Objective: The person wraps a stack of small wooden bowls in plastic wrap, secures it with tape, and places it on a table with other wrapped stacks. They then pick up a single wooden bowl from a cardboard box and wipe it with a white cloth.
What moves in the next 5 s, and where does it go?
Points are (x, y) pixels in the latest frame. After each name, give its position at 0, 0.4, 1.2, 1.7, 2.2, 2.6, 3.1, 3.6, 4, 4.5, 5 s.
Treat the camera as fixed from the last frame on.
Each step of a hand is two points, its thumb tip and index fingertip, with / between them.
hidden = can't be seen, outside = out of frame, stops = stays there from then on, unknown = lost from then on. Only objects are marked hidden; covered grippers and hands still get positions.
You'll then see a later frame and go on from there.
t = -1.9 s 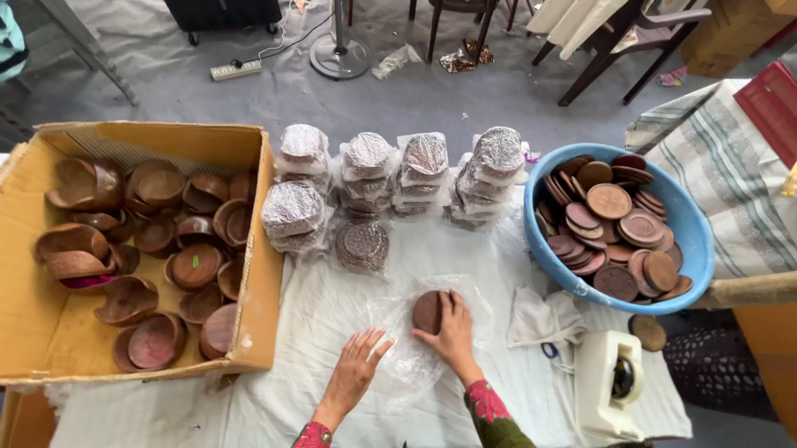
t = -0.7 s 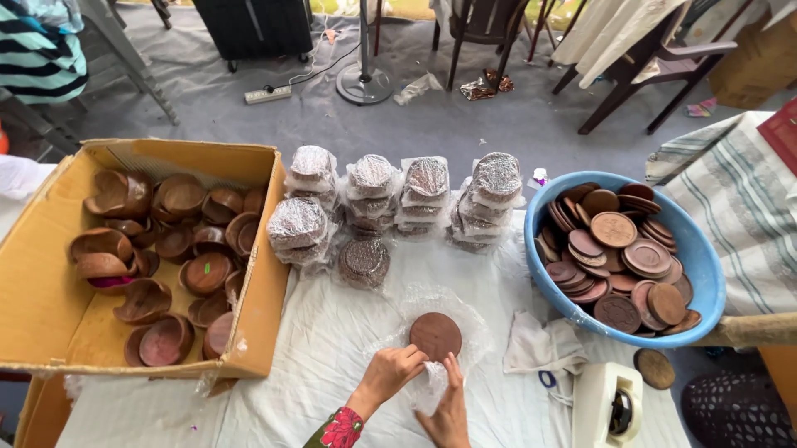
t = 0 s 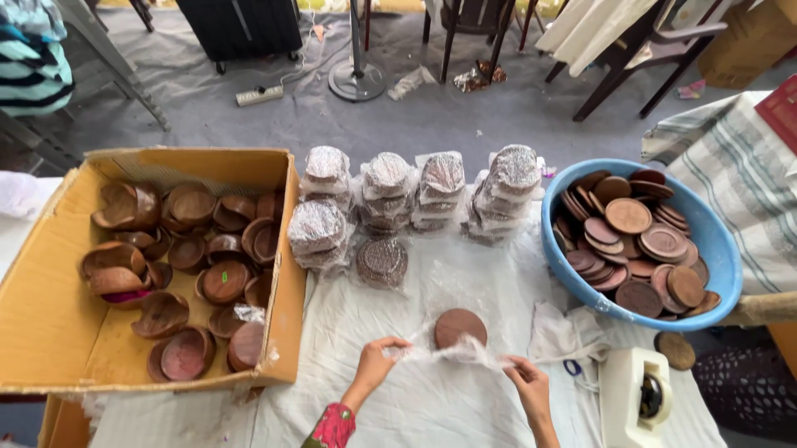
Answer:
left hand: (405, 352)/(408, 344) (401, 346)/(407, 339) (417, 348)/(420, 345) (426, 364)/(427, 357) (438, 382)/(433, 361) (431, 350)/(428, 350) (433, 326)/(431, 327) (439, 328)/(435, 329) (445, 334)/(441, 326) (440, 322)/(437, 322) (436, 321)/(432, 320)
right hand: (506, 367)/(504, 358) (516, 361)/(507, 361) (530, 340)/(522, 339) (524, 339)/(508, 349) (511, 335)/(496, 337) (511, 321)/(494, 316) (498, 335)/(496, 327) (514, 318)/(508, 319) (484, 347)/(481, 341) (491, 340)/(489, 335) (497, 326)/(498, 331)

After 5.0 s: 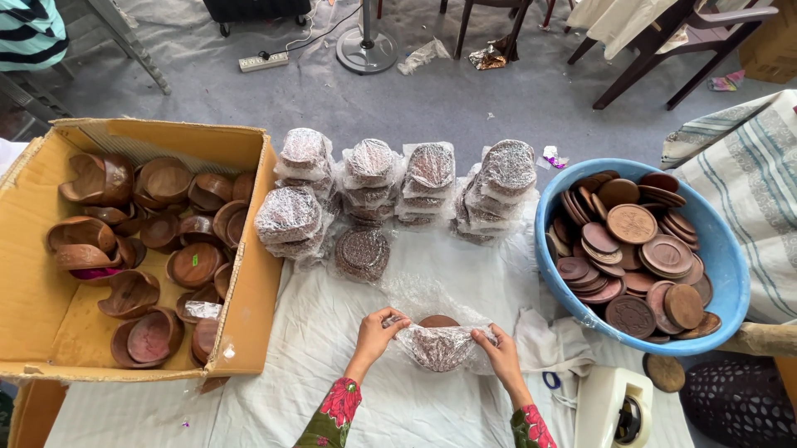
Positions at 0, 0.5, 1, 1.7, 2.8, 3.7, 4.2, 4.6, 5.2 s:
left hand: (409, 321)/(406, 319) (404, 319)/(401, 318) (452, 354)/(442, 315) (440, 333)/(440, 313) (447, 281)/(448, 259) (446, 345)/(441, 328) (435, 353)/(442, 331) (438, 352)/(443, 336) (402, 353)/(388, 337)
right hand: (473, 331)/(475, 337) (477, 333)/(477, 340) (476, 331)/(477, 335) (427, 368)/(448, 328) (427, 358)/(449, 321) (429, 361)/(446, 329) (444, 354)/(447, 333) (462, 349)/(450, 334) (457, 351)/(449, 337)

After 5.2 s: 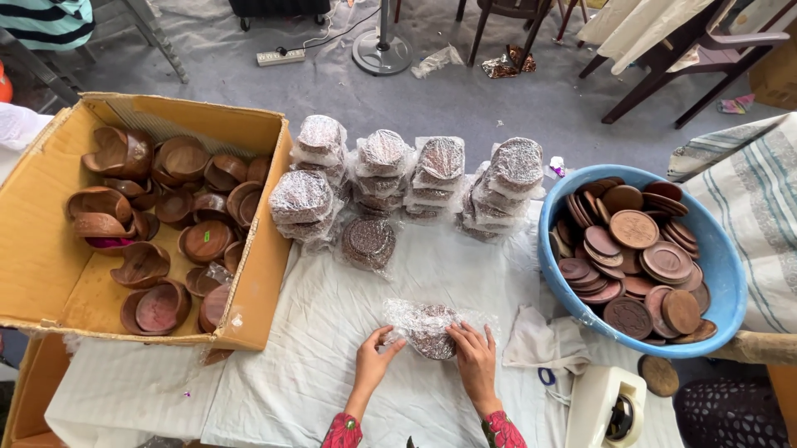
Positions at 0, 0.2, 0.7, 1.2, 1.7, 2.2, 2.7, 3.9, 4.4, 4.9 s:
left hand: (402, 341)/(389, 326) (384, 339)/(378, 335) (421, 334)/(420, 309) (428, 326)/(431, 318) (427, 333)/(431, 308) (424, 329)/(430, 325) (420, 335)/(420, 324) (443, 349)/(442, 342) (443, 359)/(445, 325) (441, 356)/(441, 329)

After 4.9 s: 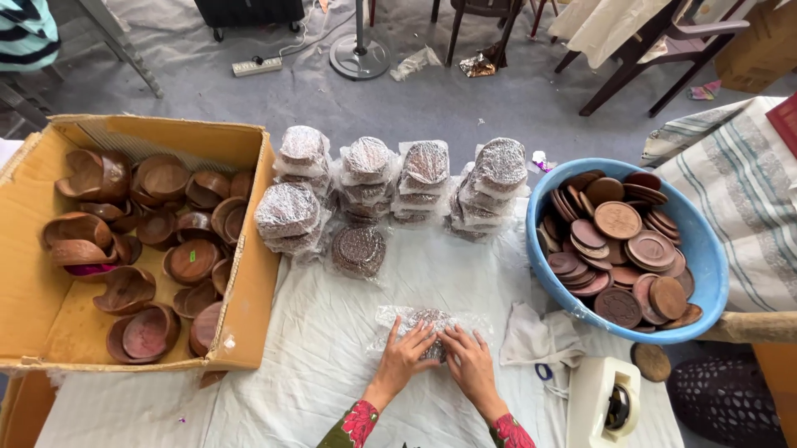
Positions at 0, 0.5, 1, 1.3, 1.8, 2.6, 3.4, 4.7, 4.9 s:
left hand: (436, 361)/(435, 334) (430, 361)/(430, 337) (428, 363)/(428, 343) (422, 356)/(420, 338) (385, 334)/(380, 329) (397, 332)/(394, 320) (380, 320)/(374, 304) (455, 376)/(450, 318) (456, 371)/(452, 319)
right hand: (448, 352)/(440, 332) (445, 356)/(438, 335) (438, 350)/(441, 337) (436, 352)/(438, 333) (432, 356)/(436, 335) (423, 371)/(436, 332) (406, 350)/(415, 316) (491, 364)/(508, 347) (481, 359)/(493, 340)

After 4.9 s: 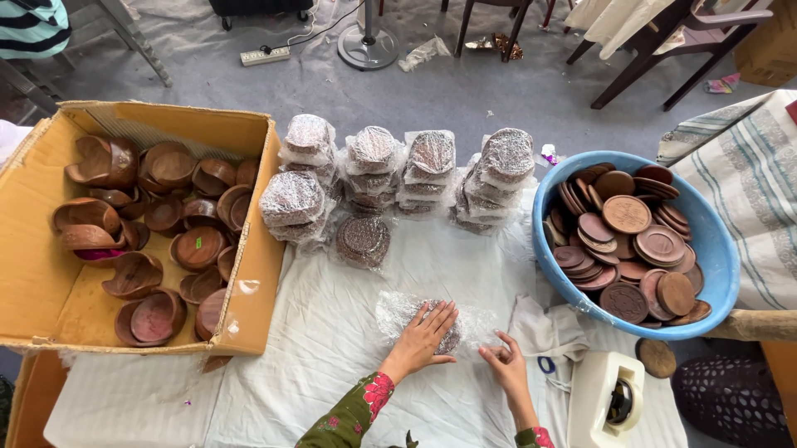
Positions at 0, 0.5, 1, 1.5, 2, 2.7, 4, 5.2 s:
stack of round wooden dishes: (435, 327) (434, 329) (428, 333) (428, 334) (429, 336) (430, 333) (431, 340) (434, 344)
clear bubble wrap sheet: (436, 325) (435, 326) (428, 333) (428, 332) (428, 333) (430, 332) (431, 337) (433, 345)
left hand: (456, 361)/(454, 309) (458, 346)/(455, 304) (407, 315)/(404, 316) (429, 358)/(427, 326) (433, 427)/(439, 394) (438, 347)/(438, 332) (430, 307)/(428, 300) (424, 333)/(432, 312)
right hand: (482, 349)/(495, 331) (494, 368)/(491, 368) (470, 330)/(459, 325) (427, 356)/(432, 326) (450, 354)/(452, 334) (427, 306)/(422, 302) (435, 303)/(437, 286) (452, 334)/(441, 311)

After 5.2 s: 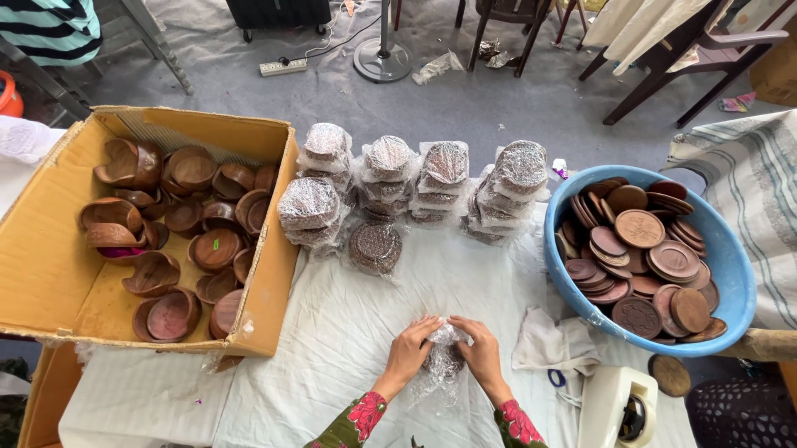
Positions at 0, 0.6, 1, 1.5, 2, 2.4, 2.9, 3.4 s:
stack of round wooden dishes: (443, 351) (440, 348) (441, 347) (441, 350) (439, 353) (443, 333) stops
clear bubble wrap sheet: (442, 352) (440, 348) (441, 347) (441, 350) (439, 353) (443, 333) stops
left hand: (434, 340)/(442, 319) (443, 369)/(438, 336) (443, 372)/(438, 339) (447, 372)/(446, 330) (442, 384)/(442, 342) (456, 355)/(445, 323) (435, 353)/(438, 341) (443, 321)/(444, 307)
right hand: (462, 341)/(451, 318) (446, 360)/(452, 331) (448, 362)/(447, 337) (443, 369)/(448, 338) (446, 374)/(449, 347) (453, 348)/(451, 324) (442, 361)/(447, 333) (437, 371)/(449, 332)

